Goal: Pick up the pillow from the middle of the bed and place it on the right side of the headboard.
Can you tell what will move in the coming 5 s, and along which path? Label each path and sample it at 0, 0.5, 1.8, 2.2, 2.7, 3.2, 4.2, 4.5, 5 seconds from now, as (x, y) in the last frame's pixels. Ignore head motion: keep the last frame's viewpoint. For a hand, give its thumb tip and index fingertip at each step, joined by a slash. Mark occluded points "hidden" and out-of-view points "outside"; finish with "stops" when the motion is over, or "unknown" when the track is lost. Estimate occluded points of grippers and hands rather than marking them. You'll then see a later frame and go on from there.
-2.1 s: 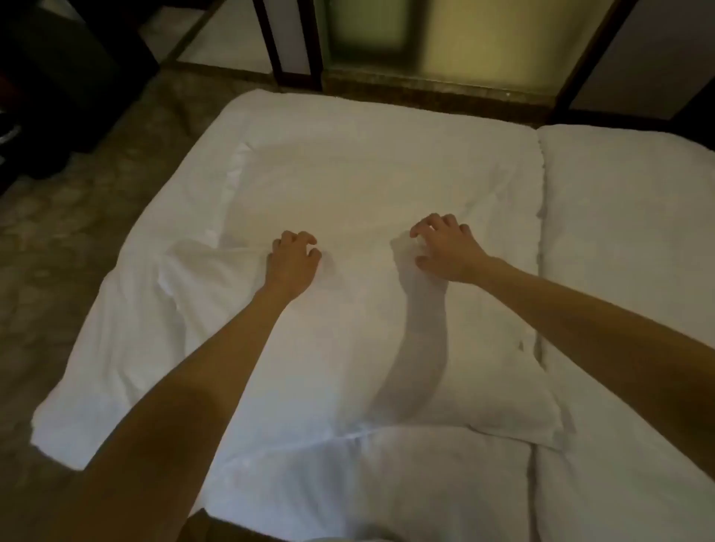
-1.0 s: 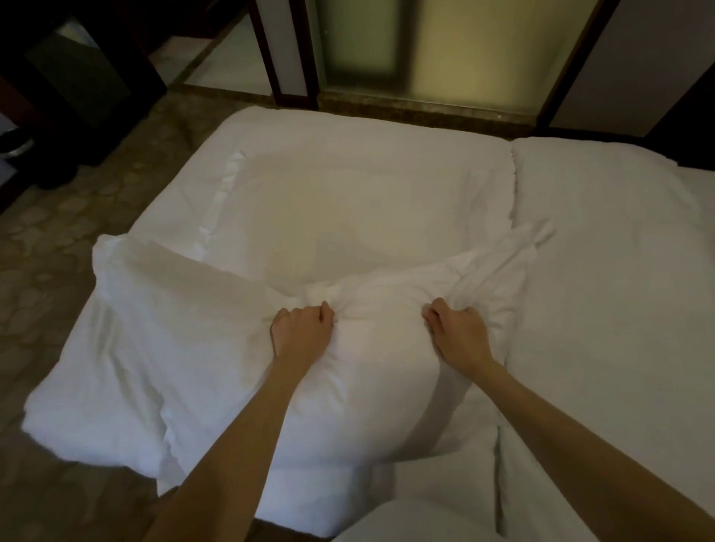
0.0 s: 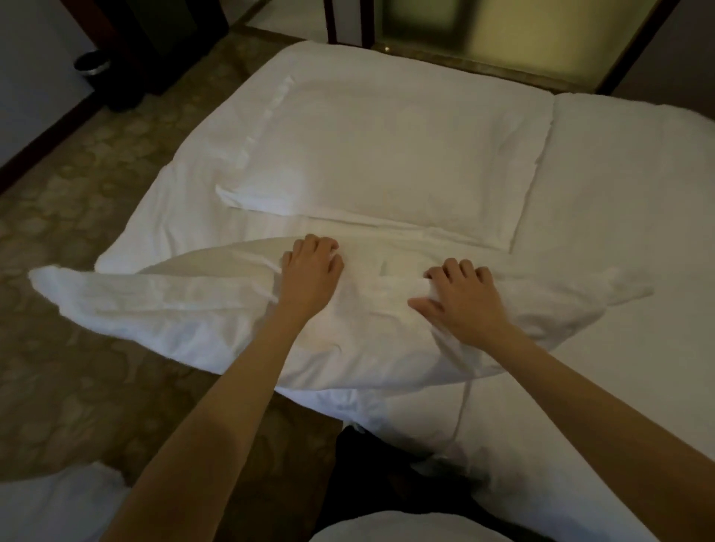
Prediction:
white pillow: (352, 311) (335, 316) (639, 227) (659, 305) (651, 280) (598, 276) (621, 293) (624, 281) (616, 295)
left hand: (332, 255)/(331, 248) (344, 253)/(343, 250) (592, 147)/(604, 159) (668, 244)/(660, 246) (644, 239)/(648, 210) (567, 214)/(540, 203) (546, 230)/(537, 243) (565, 223)/(543, 227) (573, 234)/(572, 257)
right hand: (413, 300)/(437, 281) (406, 306)/(417, 295) outside outside (681, 261)/(698, 239) (677, 290)/(704, 303) outside (704, 280)/outside outside/(714, 330)

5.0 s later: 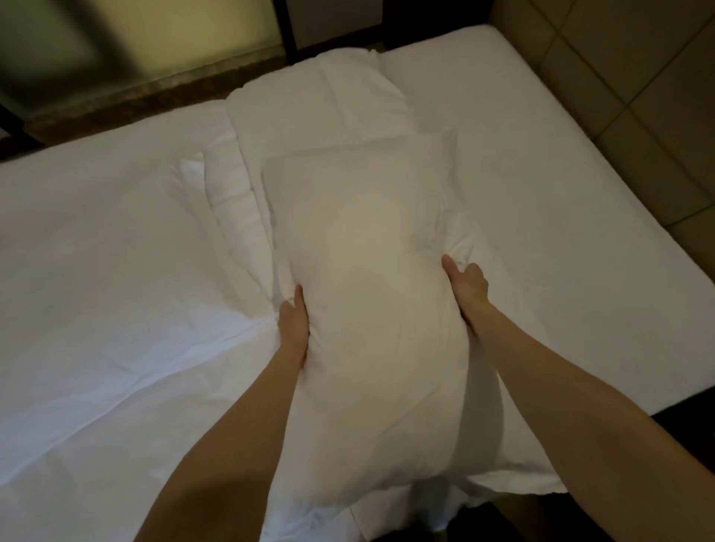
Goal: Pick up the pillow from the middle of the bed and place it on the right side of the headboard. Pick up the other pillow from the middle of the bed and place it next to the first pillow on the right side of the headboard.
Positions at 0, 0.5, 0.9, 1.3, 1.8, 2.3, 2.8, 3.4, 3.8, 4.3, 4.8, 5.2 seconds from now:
white pillow: (374, 313) (428, 268) (520, 92) outside outside (562, 28) (567, 34) (565, 39) (575, 28) (583, 20) (624, 5) (512, 59)
left hand: (298, 286)/(317, 305) (285, 217)/(309, 233) (329, 42)/(359, 70) outside/(453, 0) outside/(502, 4) (511, 56)/(501, 56) (494, 50)/(501, 53) (493, 57)/(500, 59) (512, 43)/(519, 43) (515, 36)/(522, 37) (531, 4)/(539, 10) (481, 30)/(501, 35)
right hand: (446, 256)/(460, 270) (570, 133)/(550, 165) outside outside outside outside outside (633, 31)/(679, 7) (649, 8)/(655, 7) outside (702, 0)/outside (678, 32)/(654, 37)

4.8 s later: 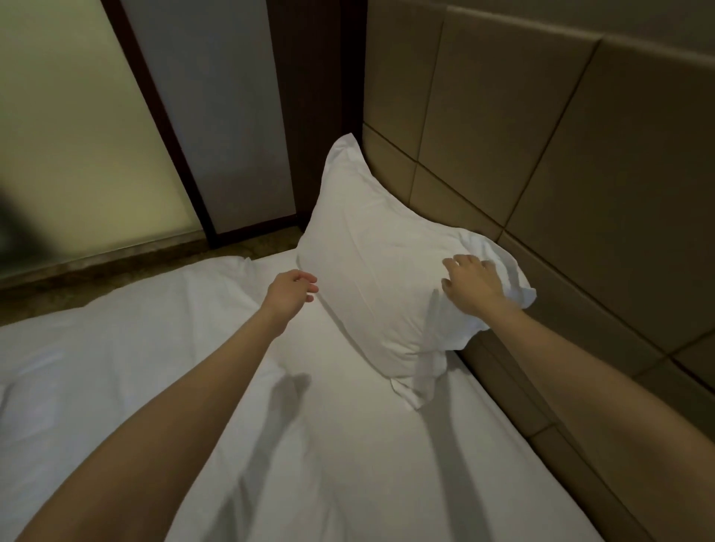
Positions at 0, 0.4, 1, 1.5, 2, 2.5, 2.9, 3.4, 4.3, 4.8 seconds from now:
white pillow: (393, 272) (398, 244) stops
left hand: (301, 280)/(314, 280) (169, 361)/(200, 358) outside outside outside outside outside outside outside outside
right hand: (447, 276)/(448, 262) (370, 356)/(359, 352) outside outside outside outside outside outside outside outside

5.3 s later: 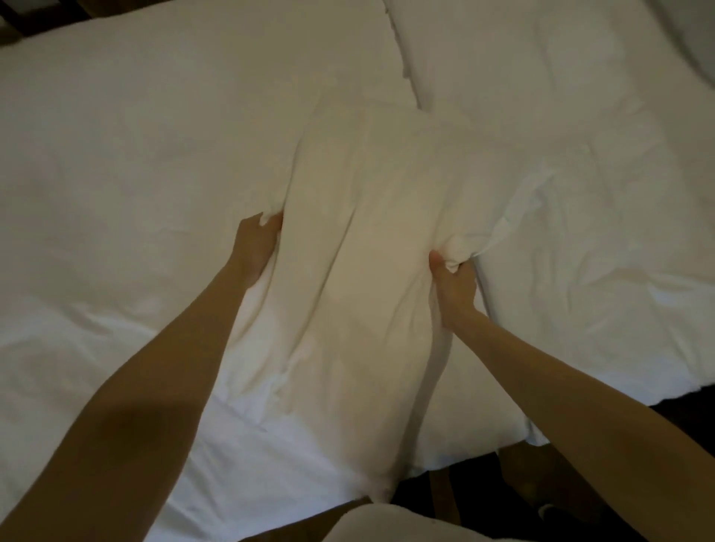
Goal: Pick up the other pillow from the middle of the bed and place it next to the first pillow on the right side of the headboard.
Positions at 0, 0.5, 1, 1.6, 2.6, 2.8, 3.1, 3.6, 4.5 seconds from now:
white pillow: (357, 274) (519, 263) outside outside outside outside outside outside outside
left hand: (284, 214)/(291, 230) (440, 180)/(460, 192) outside outside outside outside outside outside outside
right hand: (430, 253)/(448, 249) (681, 149)/(683, 130) outside outside outside outside outside outside outside

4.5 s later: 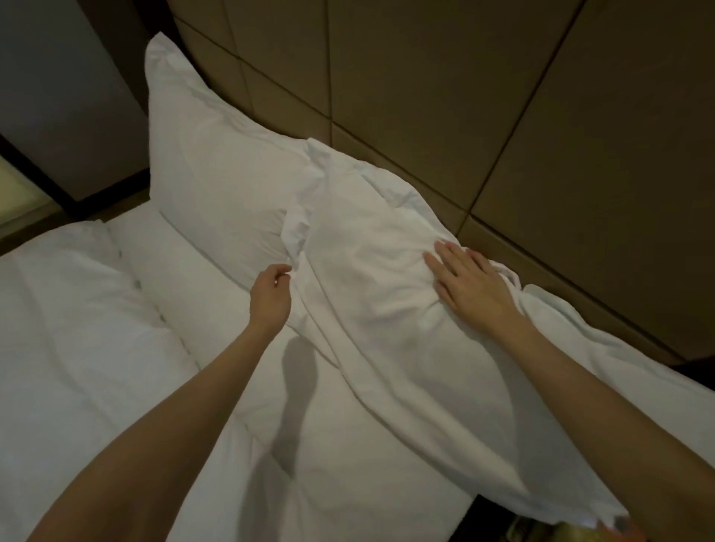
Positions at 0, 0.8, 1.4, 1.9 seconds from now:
white pillow: (458, 352) (484, 360) (478, 363) (433, 342)
left hand: (280, 278)/(289, 269) (369, 213)/(376, 196) (340, 241)/(342, 209) (220, 256)/(239, 253)
right hand: (439, 282)/(430, 255) (518, 282)/(525, 285) (492, 326)/(484, 299) (352, 235)/(342, 226)

